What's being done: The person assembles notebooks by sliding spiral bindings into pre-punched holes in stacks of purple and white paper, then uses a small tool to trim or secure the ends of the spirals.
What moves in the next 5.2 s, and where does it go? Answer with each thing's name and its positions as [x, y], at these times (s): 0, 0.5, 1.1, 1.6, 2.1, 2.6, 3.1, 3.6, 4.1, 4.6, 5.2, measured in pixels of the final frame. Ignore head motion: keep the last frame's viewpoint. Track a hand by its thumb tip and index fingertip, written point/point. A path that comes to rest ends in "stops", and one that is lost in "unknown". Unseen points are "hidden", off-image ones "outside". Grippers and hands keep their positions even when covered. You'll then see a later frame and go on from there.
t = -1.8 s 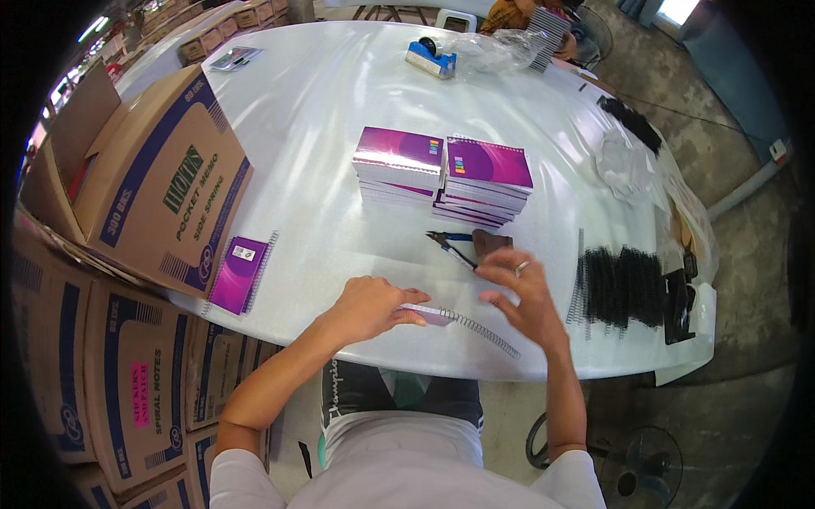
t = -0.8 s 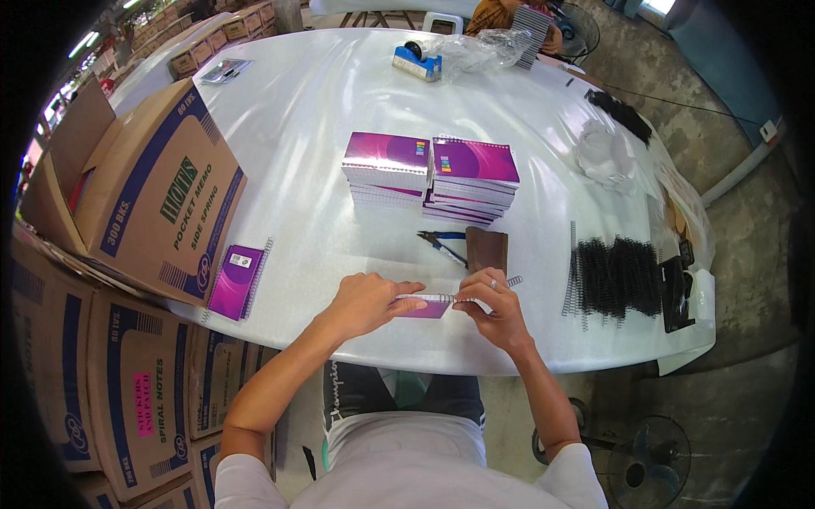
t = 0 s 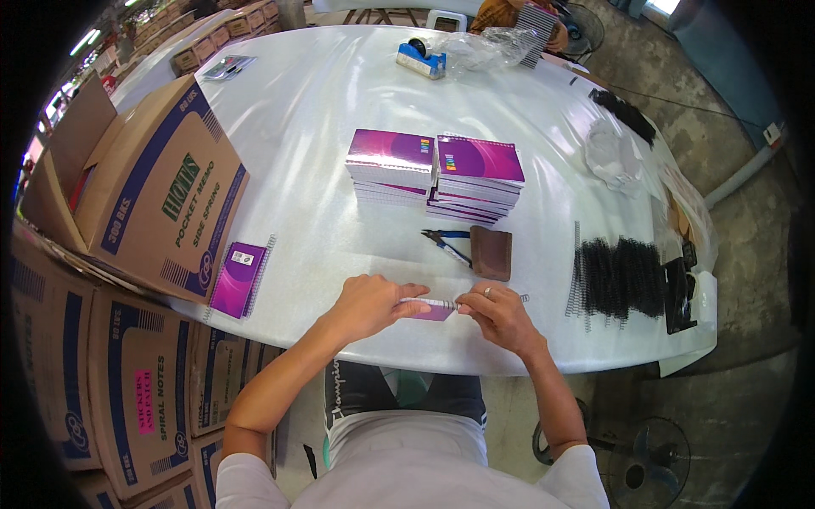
purple pocket notebook: [413, 308] [408, 328] [415, 316] [414, 310] [416, 308] [418, 311] [418, 313] [362, 254] [363, 256] [365, 261] [246, 271]
black spiral coil: [476, 305] [467, 341] [463, 326] [445, 315] [440, 312] [435, 311] [429, 311] [371, 255] [375, 256] [376, 262] [263, 275]
brown pad: [492, 252] [497, 290] [448, 301] [436, 292] [432, 297] [416, 292] [460, 275] [535, 272] stops
blue-handled cutters: [446, 239] [446, 239] [446, 239] [446, 239] [446, 239] [446, 239] [446, 239] [450, 241] [393, 310] [383, 325] [421, 276]
left hand: [429, 314]/[421, 294] [418, 340]/[424, 303] [420, 330]/[422, 282] [418, 320]/[397, 241] [414, 318]/[383, 246] [407, 310]/[369, 241] [399, 309]/[396, 271] [368, 288]/[355, 254] [373, 288]/[354, 250] [354, 297]/[353, 251] [267, 327]/[252, 277]
right hand: [464, 313]/[464, 303] [506, 304]/[490, 279] [474, 321]/[447, 301] [461, 311]/[436, 290] [451, 308]/[431, 291] [435, 296]/[417, 284] [469, 291]/[460, 272] [440, 261]/[443, 235] [386, 324]/[391, 293] [379, 316]/[383, 324] [416, 279]/[415, 256]

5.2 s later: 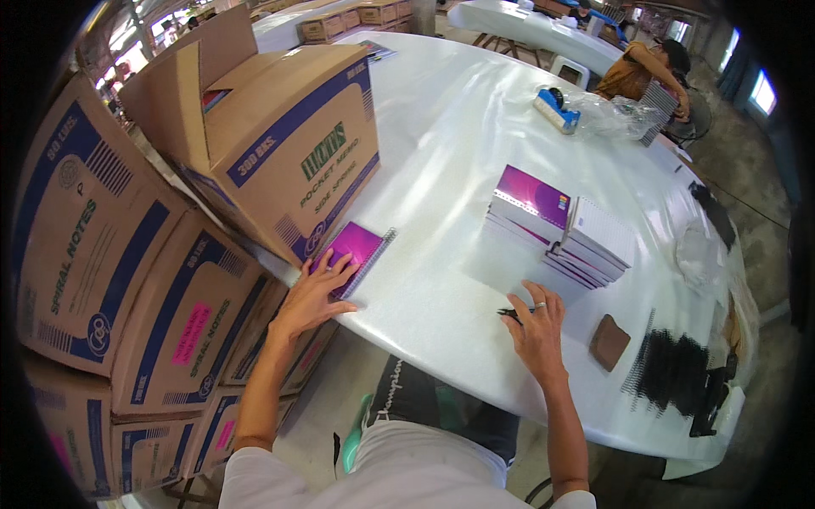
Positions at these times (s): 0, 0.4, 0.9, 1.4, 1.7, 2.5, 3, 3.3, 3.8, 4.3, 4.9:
blue-handled cutters: [520, 317] [532, 320] [532, 320] [532, 320] [532, 320] [523, 318] [552, 315] stops
loose purple cover sheet: hidden hidden hidden hidden [639, 201] [617, 231] stops
left hand: [352, 316]/[354, 263] [480, 289]/[502, 246] [528, 234]/[543, 199] [504, 232]/[523, 199] [483, 230]/[498, 190] [511, 218]/[530, 197] [511, 212]/[528, 196] [511, 212]/[527, 197] [516, 209]/[535, 196] [515, 204]/[539, 191] [476, 209]/[461, 206]
right hand: [511, 317]/[518, 297] [635, 208]/[633, 208] [579, 227]/[577, 228] [591, 235]/[594, 231] [632, 225]/[637, 218] [523, 334]/[519, 308] [544, 333]/[547, 308] [544, 333]/[547, 309] [549, 311]/[551, 295] [544, 222]/[548, 203] [521, 175]/[531, 184]

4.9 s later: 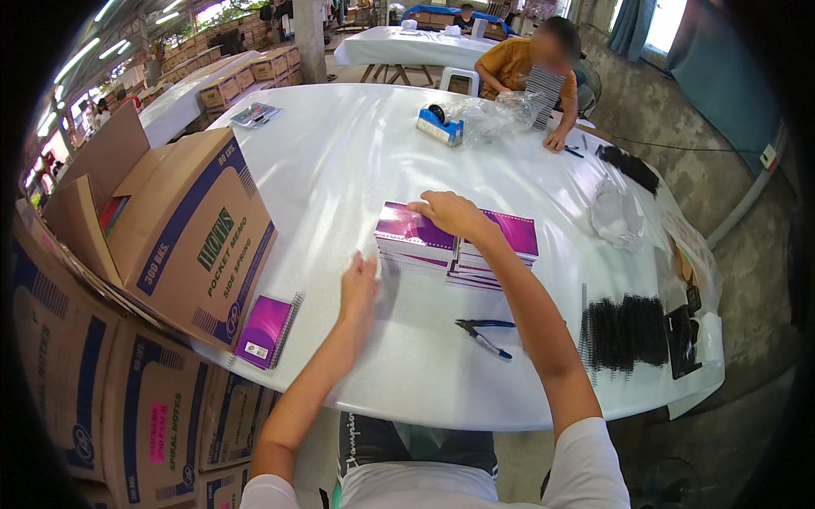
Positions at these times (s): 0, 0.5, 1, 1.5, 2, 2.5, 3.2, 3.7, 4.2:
stack of unbound purple notebooks: [415, 238] [422, 239] [374, 247] [383, 245] [407, 245] [413, 249] stops
purple pocket notebook: [416, 225] [423, 226] [351, 240] [360, 238] [392, 226] [402, 237] [433, 371] [438, 370] [432, 378]
left hand: [374, 251]/[363, 250] [383, 245]/[396, 263] [357, 217]/[370, 226] [353, 230]/[365, 236] [391, 207]/[397, 209] [336, 212]/[335, 203] [415, 377]/[407, 316] [450, 379]/[462, 332] [450, 388]/[461, 357]
right hand: [409, 205]/[425, 209] [400, 189]/[423, 202] [391, 197]/[404, 237] [421, 232]/[408, 204] [394, 306]/[401, 276] [410, 262]/[403, 246] [447, 378]/[456, 354] [449, 379]/[451, 361] [582, 294]/[588, 294]

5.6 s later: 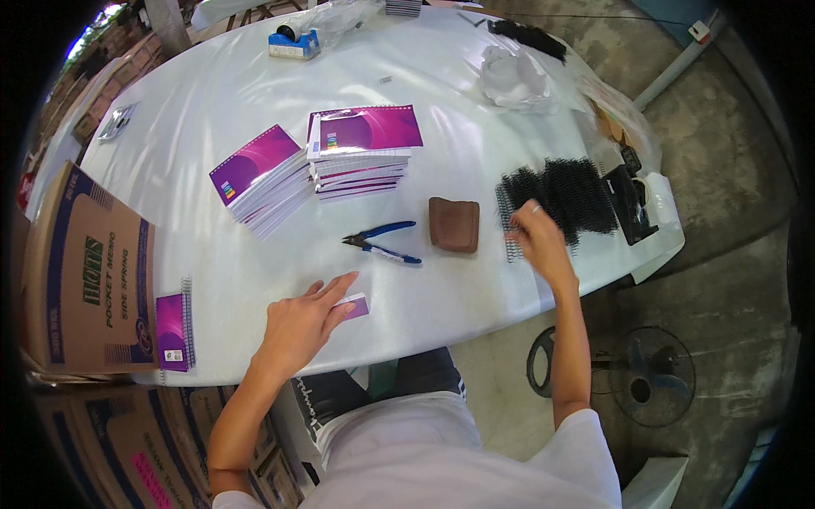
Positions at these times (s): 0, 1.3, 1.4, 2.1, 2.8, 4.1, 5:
loose purple cover sheet: [371, 129] [323, 249] [322, 249] [310, 238] [362, 129] stops
black spiral coil: [508, 227] hidden hidden hidden hidden [408, 284] [410, 286]
right hand: [510, 239]/[513, 223] [360, 256]/[352, 233] [359, 256]/[350, 237] [357, 256]/[341, 237] [395, 136]/[414, 124] [385, 292]/[373, 286] [391, 291]/[375, 284]

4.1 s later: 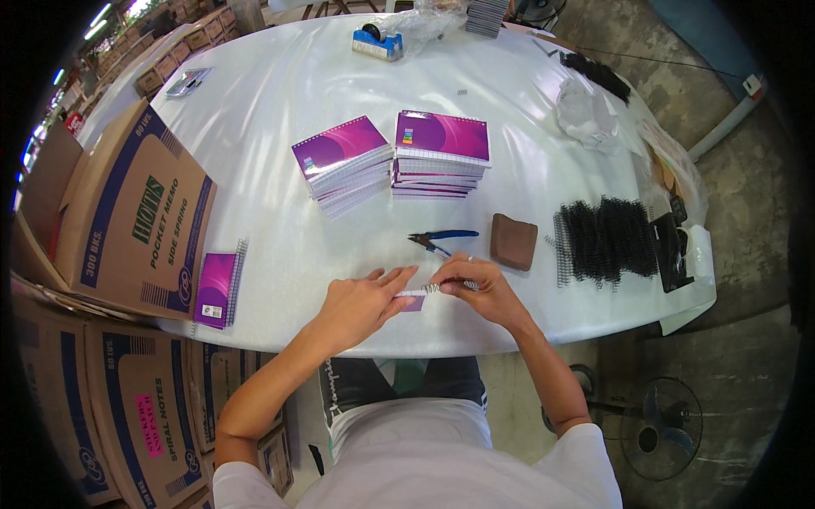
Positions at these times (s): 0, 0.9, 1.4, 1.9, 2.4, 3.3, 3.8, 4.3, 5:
brown pad: [513, 242] [513, 242] [513, 242] [513, 242] [512, 242] [428, 299] [403, 272] stops
purple pocket notebook: [386, 302] [388, 303] [388, 301] [383, 303] [391, 327] [382, 304] [383, 289] [396, 296] [401, 292]
black spiral coil: [465, 288] [467, 290] [469, 289] [472, 295] [467, 330] [434, 310] [428, 297] stops
left hand: [410, 303]/[416, 266] [411, 305]/[416, 271] [412, 301]/[415, 264] [418, 308]/[433, 271] [418, 336]/[440, 299] [400, 316]/[395, 252] [392, 295]/[342, 220] [391, 301]/[369, 244] [391, 295]/[375, 243]
right hand: [441, 291]/[432, 283] [448, 291]/[435, 281] [446, 297]/[437, 288] [436, 308]/[441, 296] [510, 267]/[507, 237] [454, 303]/[419, 284] [432, 290]/[403, 269] [423, 287]/[402, 270] [415, 285]/[399, 265]

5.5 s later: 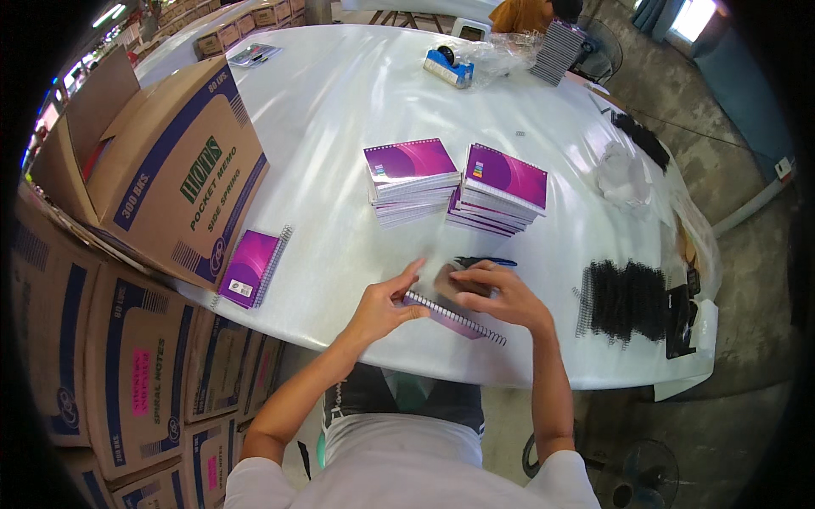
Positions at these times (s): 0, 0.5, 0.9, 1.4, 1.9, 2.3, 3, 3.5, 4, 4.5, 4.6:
brown pad: [458, 282] [536, 273] stops
blue-handled cutters: [481, 262] [481, 263] [429, 318] [423, 331] [452, 278] stops
loose purple cover sheet: [507, 176] [507, 176] [507, 176] [507, 176] [507, 176] [507, 176] [519, 176] [427, 318] hidden hidden hidden
purple pocket notebook: [444, 316] [401, 272] [400, 269] [405, 273] [320, 257] [255, 259] [249, 265] stops
black spiral coil: [456, 317] [410, 277] [410, 271] [413, 276] [316, 254] [278, 258] [276, 263] stops
purple pocket notebook: [506, 179] [506, 179] [506, 179] [506, 179] [506, 179] [506, 179] [519, 180] [427, 314] [415, 319] stops
black spiral coil: hidden hidden hidden hidden hidden hidden hidden hidden [584, 298] [576, 320] [562, 321]
left hand: [429, 309]/[423, 259] [399, 301]/[404, 269] [400, 302]/[396, 262] [388, 308]/[402, 267] [276, 254]/[268, 224] [266, 299]/[270, 274] [298, 273]/[308, 238] [413, 319]/[373, 255] [456, 338]/[466, 299] [452, 332]/[464, 294] [451, 330]/[463, 294]
right hand: [462, 300]/[456, 277] [477, 284]/[470, 258] [428, 334]/[421, 306] [425, 320]/[409, 323] [349, 277]/[344, 250] [318, 311]/[313, 304] [533, 177]/[548, 190] [438, 327]/[452, 314] [536, 301]/[539, 286] [570, 288]/[568, 275] [547, 294]/[545, 280]

